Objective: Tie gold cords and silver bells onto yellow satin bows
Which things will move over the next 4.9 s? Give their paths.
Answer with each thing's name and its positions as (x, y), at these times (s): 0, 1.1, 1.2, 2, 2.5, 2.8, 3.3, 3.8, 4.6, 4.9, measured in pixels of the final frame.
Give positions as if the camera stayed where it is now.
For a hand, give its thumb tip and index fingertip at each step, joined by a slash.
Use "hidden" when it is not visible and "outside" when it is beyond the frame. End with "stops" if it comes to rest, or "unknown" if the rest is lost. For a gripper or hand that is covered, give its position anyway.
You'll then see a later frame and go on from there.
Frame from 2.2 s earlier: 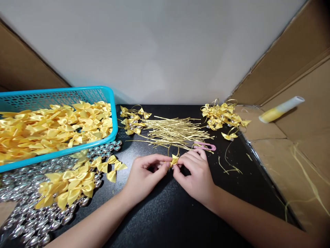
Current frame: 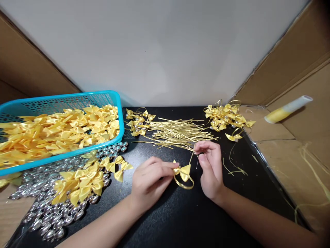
yellow satin bow with gold loop: (183, 172) (175, 162) (175, 161) (170, 157) (173, 169) (175, 172) (171, 166) (171, 165) (168, 166) (167, 166)
small silver bell: (175, 163) hidden hidden (173, 154) (173, 157) (174, 159) (173, 153) (173, 152) (185, 168) (189, 173)
pink thread snips: (208, 146) (208, 146) (208, 146) (208, 146) (208, 146) (215, 144) (194, 160) (183, 161) (196, 155) (196, 163)
left hand: (173, 172)/(177, 177) (168, 162)/(165, 162) (172, 165)/(170, 164) (172, 161)/(174, 160) (173, 163)/(175, 168) (175, 169)/(176, 168) (175, 166)/(175, 159) (174, 166)/(175, 158) (172, 163)/(176, 166) (167, 158)/(174, 161)
right hand: (201, 154)/(199, 149) (184, 163)/(183, 167) (184, 162)/(183, 166) (200, 140)/(201, 136) (202, 148)/(207, 148) (209, 146)/(216, 147) (192, 159)/(204, 172) (182, 160)/(191, 169) (183, 172)/(189, 163) (189, 181)/(190, 175)

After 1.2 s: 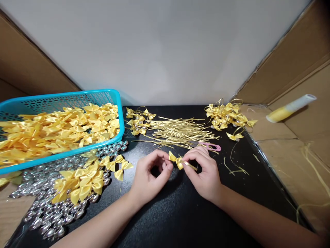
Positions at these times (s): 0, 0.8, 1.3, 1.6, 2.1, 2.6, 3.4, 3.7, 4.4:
yellow satin bow with gold loop: (176, 161) (171, 157) (174, 168) (175, 172) (172, 165) (172, 164) (168, 165) (168, 165) (179, 162)
small silver bell: hidden (173, 153) (173, 157) (174, 158) (174, 152) (173, 151) (186, 167) (190, 172) hidden
pink thread snips: (210, 146) (210, 146) (210, 145) (216, 143) (195, 159) (184, 161) (196, 154) (197, 162) (204, 132)
left hand: (173, 164)/(171, 163) (173, 161)/(174, 159) (174, 163)/(176, 167) (175, 168)/(176, 167) (175, 166)/(176, 159) (174, 166)/(175, 157) (173, 162)/(177, 165) (168, 158)/(175, 161) (176, 165)/(178, 159)
right hand: (184, 162)/(184, 166) (201, 139)/(202, 135) (203, 147)/(208, 147) (210, 145)/(218, 147) (193, 159)/(205, 172) (183, 159)/(192, 169) (184, 171)/(190, 163) (189, 180)/(191, 174) (196, 134)/(196, 128)

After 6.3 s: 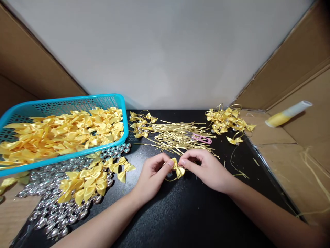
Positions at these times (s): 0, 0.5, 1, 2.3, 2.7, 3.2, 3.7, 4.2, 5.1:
yellow satin bow with gold loop: (177, 169) (180, 170) (181, 161) (179, 163) (181, 163) (177, 172) (175, 170) (179, 169) (178, 164)
left hand: (175, 161)/(171, 172) (177, 165)/(173, 171) (174, 164)/(174, 166) (178, 169)/(176, 165) (178, 169)/(179, 172) (171, 166)/(176, 171) (168, 163)/(172, 170) (176, 171)/(175, 153) (176, 164)/(170, 161)
right hand: (179, 162)/(179, 170) (181, 166)/(181, 173) (188, 155)/(185, 157) (185, 163)/(185, 172) (187, 160)/(188, 168) (185, 165)/(187, 169) (192, 161)/(197, 165) (191, 156)/(188, 160) (184, 169)/(182, 166)

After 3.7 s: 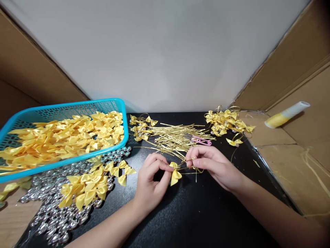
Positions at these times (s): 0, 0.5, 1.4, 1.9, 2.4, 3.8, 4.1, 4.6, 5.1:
yellow satin bow with gold loop: (175, 173) (178, 172) (178, 167) (177, 169) (175, 168) (179, 167) (190, 153) (230, 123) (264, 111)
left hand: (168, 166)/(172, 173) (175, 174)/(175, 156) (176, 166)/(170, 164) (176, 168)/(180, 167) (172, 165)/(173, 171) (173, 165)/(174, 168) (172, 163)/(172, 170) (173, 165)/(172, 171) (176, 164)/(173, 172)
right hand: (192, 164)/(197, 168) (190, 159)/(187, 162) (184, 172)/(182, 168) (180, 166)/(178, 170) (179, 166)/(179, 171) (181, 161)/(182, 168) (192, 146)/(190, 149) (230, 115)/(229, 119) (263, 102)/(265, 104)

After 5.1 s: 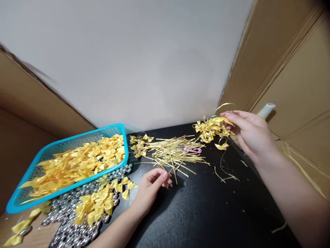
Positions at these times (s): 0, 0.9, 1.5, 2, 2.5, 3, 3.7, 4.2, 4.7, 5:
yellow satin bow with gold loop: (225, 121) (251, 105) (266, 101) (310, 103) hidden (238, 180) (171, 178) (166, 181) (172, 176) (174, 175)
left hand: (169, 173)/(168, 181) (178, 192)/(177, 184) (166, 192)/(164, 186) (159, 184)/(161, 188) (173, 154)/(174, 156) (214, 205)/(206, 182) (166, 178)/(164, 188) (163, 180)/(163, 195) (159, 182)/(161, 196) (158, 181)/(159, 197)
right hand: (222, 114)/(223, 116) (256, 99)/(252, 102) (265, 95)/(269, 96) unknown

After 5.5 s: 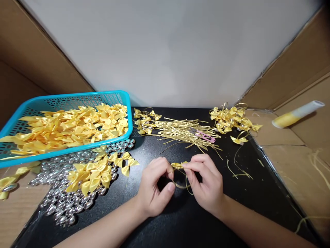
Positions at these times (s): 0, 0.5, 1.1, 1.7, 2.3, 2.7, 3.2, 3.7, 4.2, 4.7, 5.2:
yellow satin bow with gold loop: (179, 165) (182, 166) (176, 170) (184, 174) (183, 177) (183, 179) (186, 182) (173, 167) (173, 165) (177, 161) (177, 164)
pink thread snips: (205, 137) (205, 137) (205, 137) (205, 137) (205, 137) (205, 137) (205, 137) (205, 137) (208, 136) (205, 148) (198, 164)
left hand: (176, 178)/(170, 183) (178, 169)/(179, 174) (177, 170)/(175, 180) (177, 176)/(184, 174) (177, 175)/(181, 176) (180, 176)/(183, 178) (180, 184)/(186, 185) (171, 167)/(172, 166) (171, 163)/(168, 171) (176, 166)/(181, 154) (179, 169)/(182, 155)
right hand: (189, 168)/(183, 169) (191, 167)/(183, 161) (183, 168)/(179, 169) (187, 166)/(183, 165) (186, 169)/(185, 175) (190, 173)/(189, 178) (191, 175)/(190, 183) (205, 137)/(205, 134) (208, 136)/(208, 138) (206, 146)/(207, 156) (194, 166)/(204, 173)

